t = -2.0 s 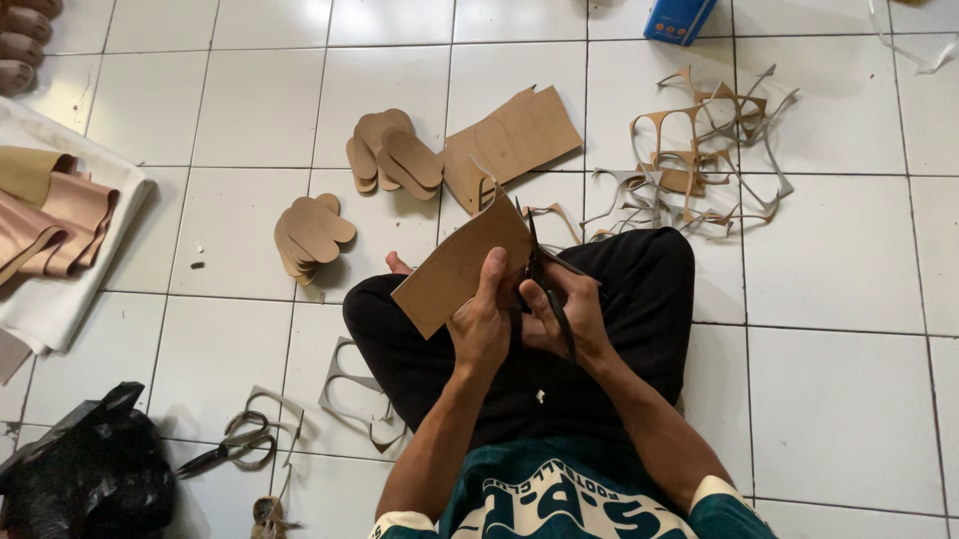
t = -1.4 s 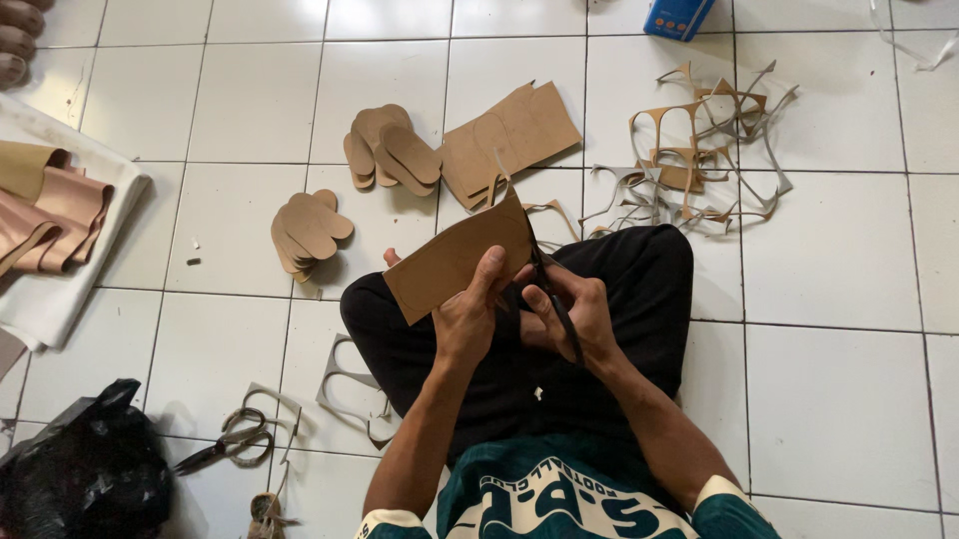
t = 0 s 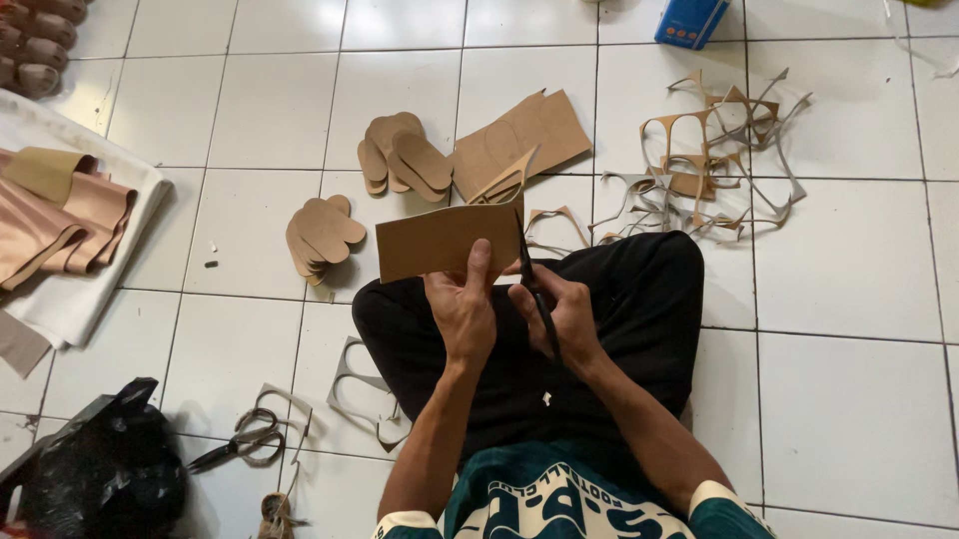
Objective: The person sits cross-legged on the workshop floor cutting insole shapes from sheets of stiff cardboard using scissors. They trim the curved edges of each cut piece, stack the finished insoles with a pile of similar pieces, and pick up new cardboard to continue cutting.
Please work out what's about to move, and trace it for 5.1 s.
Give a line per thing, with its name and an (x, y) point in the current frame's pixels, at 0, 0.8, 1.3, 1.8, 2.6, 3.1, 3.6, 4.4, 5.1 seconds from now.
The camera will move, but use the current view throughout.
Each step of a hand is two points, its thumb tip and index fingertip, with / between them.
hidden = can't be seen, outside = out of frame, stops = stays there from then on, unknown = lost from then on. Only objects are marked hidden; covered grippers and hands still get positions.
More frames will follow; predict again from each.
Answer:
black scissors: (530, 281) (546, 292) (545, 295) (544, 294) (552, 306) (549, 304) (552, 313) (548, 315) (555, 323)
cardboard insole piece: (448, 244) (458, 252) (458, 247) (464, 253) (468, 249) (483, 251) (481, 256) (487, 260) (499, 276)
left hand: (479, 246)/(469, 236) (490, 260)/(483, 247) (492, 260)/(493, 252) (493, 264)/(492, 255) (496, 265)/(494, 259) (497, 267)/(482, 238) (495, 272)/(483, 242) (489, 257)/(479, 224) (503, 276)/(495, 238)
right hand: (507, 288)/(513, 277) (522, 300)/(524, 288) (522, 307)/(527, 299) (525, 305)/(523, 280) (529, 317)/(533, 309) (528, 309)/(529, 297) (531, 321)/(530, 305) (533, 327)/(526, 307) (534, 326)/(533, 293)

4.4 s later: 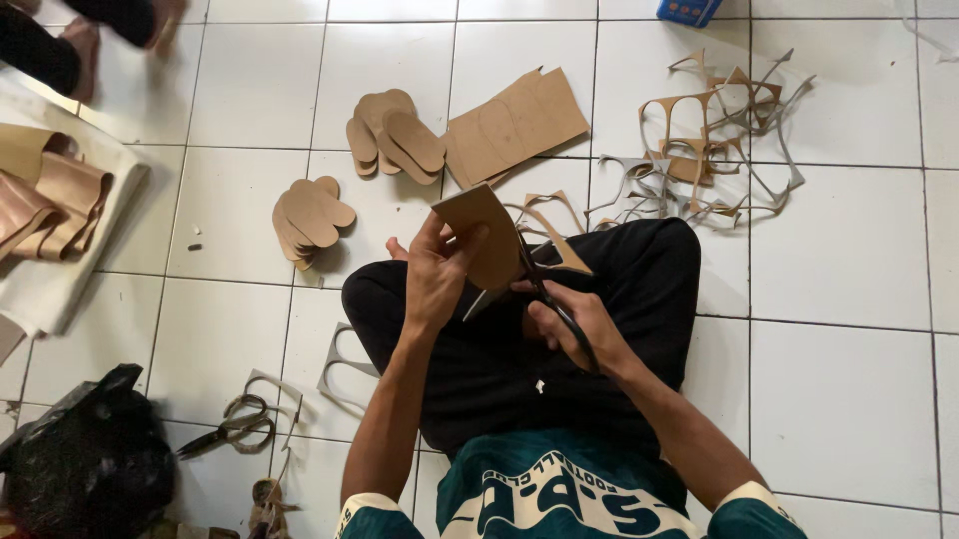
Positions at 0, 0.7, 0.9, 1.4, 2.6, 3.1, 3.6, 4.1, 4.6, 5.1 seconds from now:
cardboard insole piece: (482, 235) (495, 252) (497, 253) (495, 249) (513, 274) (521, 288) (521, 292) (525, 299) (519, 304) (509, 304)
left hand: (485, 232)/(474, 197) (500, 251)/(491, 211) (501, 251)/(493, 213) (483, 225)/(477, 195) (500, 250)/(493, 219) (509, 249)/(508, 226) (512, 253)/(513, 230) (518, 261)/(522, 234) (518, 265)/(509, 215) (518, 264)/(512, 211)
right hand: (530, 305)/(522, 285) (531, 304)/(530, 270) (532, 306)/(532, 276) (533, 304)/(532, 284) (535, 300)/(532, 280) (534, 293)/(534, 282) (533, 299)/(532, 274) (537, 292)/(536, 274) (543, 294)/(544, 283) (546, 298)/(539, 271)

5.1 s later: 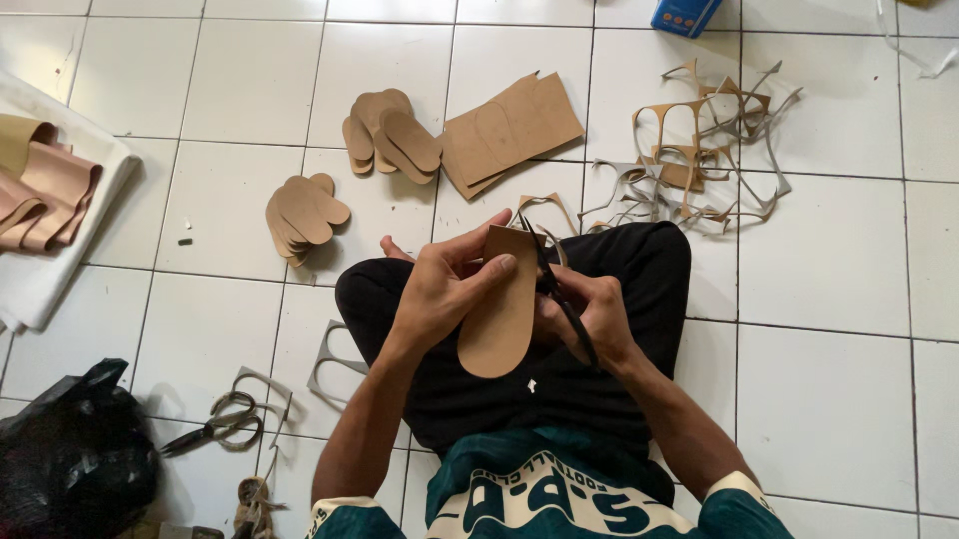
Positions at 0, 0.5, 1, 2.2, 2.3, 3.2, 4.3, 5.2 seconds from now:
black scissors: (553, 287) (552, 263) (516, 259) (531, 261) (531, 261) (529, 259) (529, 262) (535, 268)
cardboard insole piece: (501, 302) (488, 257) (448, 243) stops
left hand: (511, 261)/(505, 209) (493, 228)/(486, 175) (477, 224)/(450, 196) (491, 237)/(472, 198) (491, 238)/(474, 197) (487, 230)/(476, 202) (491, 237)/(476, 212) (490, 238)/(484, 211)
right hand: (538, 297)/(531, 270) (533, 270)/(528, 262) (497, 264)/(493, 239) (509, 269)/(509, 252) (510, 268)/(509, 255) (509, 264)/(510, 246) (506, 270)/(509, 256) (512, 277)/(514, 269)

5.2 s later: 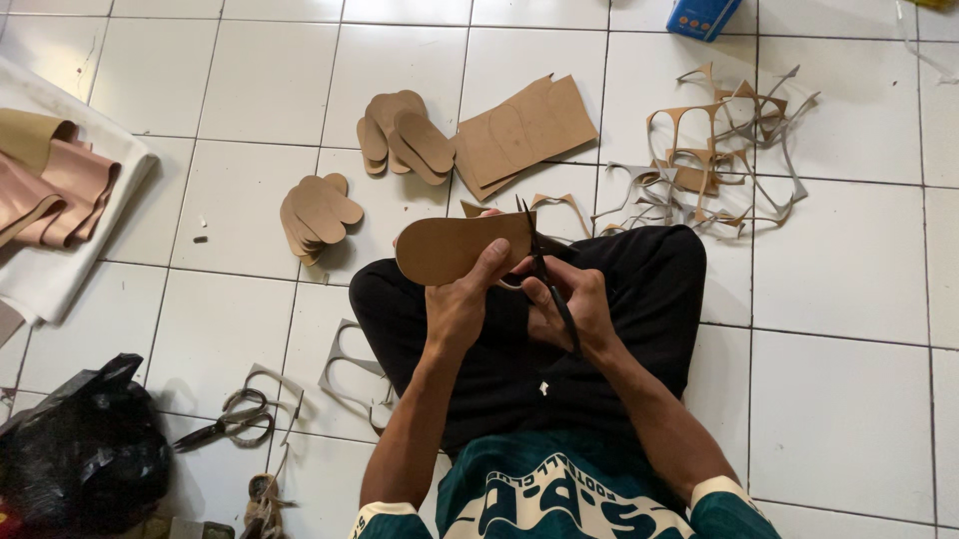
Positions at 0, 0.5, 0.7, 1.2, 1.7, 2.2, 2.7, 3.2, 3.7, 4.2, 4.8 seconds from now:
black scissors: (544, 274) (546, 273) (547, 274) (537, 279) (537, 271) (544, 276) (549, 278) (554, 282) (558, 287) (563, 290) (568, 292)
cardboard insole piece: (462, 249) (462, 241) (460, 234) (459, 223) (463, 235) (468, 234) (473, 231) (476, 228) (478, 221) stops
left hand: (500, 243)/(494, 215) (502, 242)/(496, 217) (494, 239)/(493, 218) (489, 224)/(487, 217) (497, 241)/(498, 232) (502, 245)/(500, 237) (505, 247)/(501, 234) (507, 247)/(505, 238) (511, 247)/(505, 239) (512, 248)/(506, 240) (514, 248)/(501, 248)
right hand: (521, 283)/(523, 274) (526, 285)/(527, 278) (527, 289)/(530, 280) (529, 282)/(515, 257) (513, 275)/(514, 244) (524, 285)/(522, 265) (531, 291)/(530, 276) (534, 295)/(536, 282) (537, 299)/(543, 287) (542, 302)/(549, 294) (546, 302)/(552, 297)

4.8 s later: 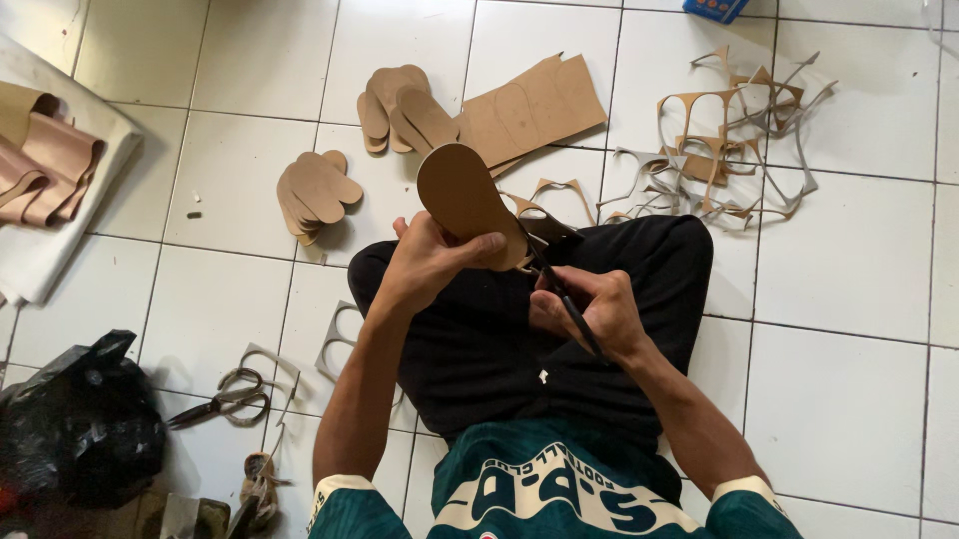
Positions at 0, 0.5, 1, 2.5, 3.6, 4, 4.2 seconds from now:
black scissors: (557, 286) (559, 287) (585, 249) (575, 321) (575, 331) (581, 334) (607, 317)
cardboard insole piece: (470, 207) (478, 213) (484, 245) (548, 338) (540, 344) (519, 342) (516, 333)
left hand: (500, 239)/(488, 238) (504, 246)/(499, 237) (513, 237)/(514, 222) (539, 307)/(538, 293) (539, 320)/(536, 304) (535, 322)/(530, 305) (525, 305)/(518, 280)
right hand: (534, 296)/(541, 290) (540, 296)/(547, 295) (544, 263)/(558, 238) (584, 354)/(582, 313) (578, 361)/(589, 328) (586, 364)/(597, 331) (595, 334)/(604, 300)

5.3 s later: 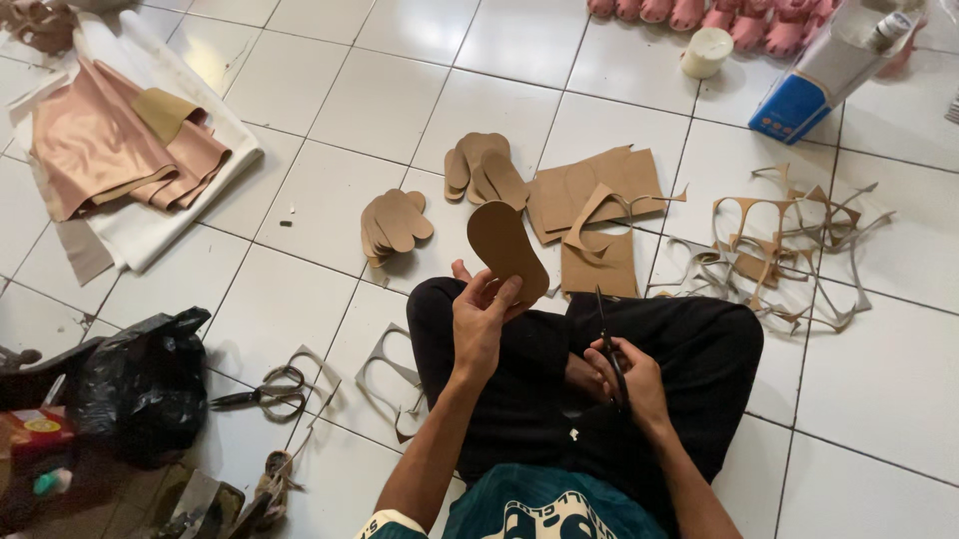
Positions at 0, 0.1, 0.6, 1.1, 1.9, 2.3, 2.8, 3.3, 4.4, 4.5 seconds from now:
black scissors: (610, 352) (609, 349) (605, 318) (604, 320) (630, 326) (648, 330) (656, 344) (730, 372) (729, 264) (738, 260)
cardboard insole piece: (506, 255) (493, 260) (482, 287) (486, 291) (494, 284) (444, 242) (431, 230) stops
square cardboard sheet: (599, 264) (599, 264) (599, 264) (599, 264) (599, 264) (599, 264) (599, 264) (599, 264) (684, 249) (687, 246)
left hand: (517, 275)/(519, 260) (512, 280)/(511, 263) (534, 297)/(535, 280) (537, 301)/(534, 276) (526, 301)/(524, 279) (472, 256)/(465, 233) (417, 225)/(396, 224) (644, 281)/(624, 214) (623, 212)/(625, 221) (618, 216)/(630, 231)
right hand: (577, 341)/(583, 339) (574, 343)/(584, 336) (588, 359)/(612, 304) (595, 363)/(611, 311) (610, 356)/(630, 307) (623, 341)/(634, 321) (619, 330)/(619, 330) (695, 363)/(706, 346) (694, 258)/(708, 249) (700, 251)/(713, 242)

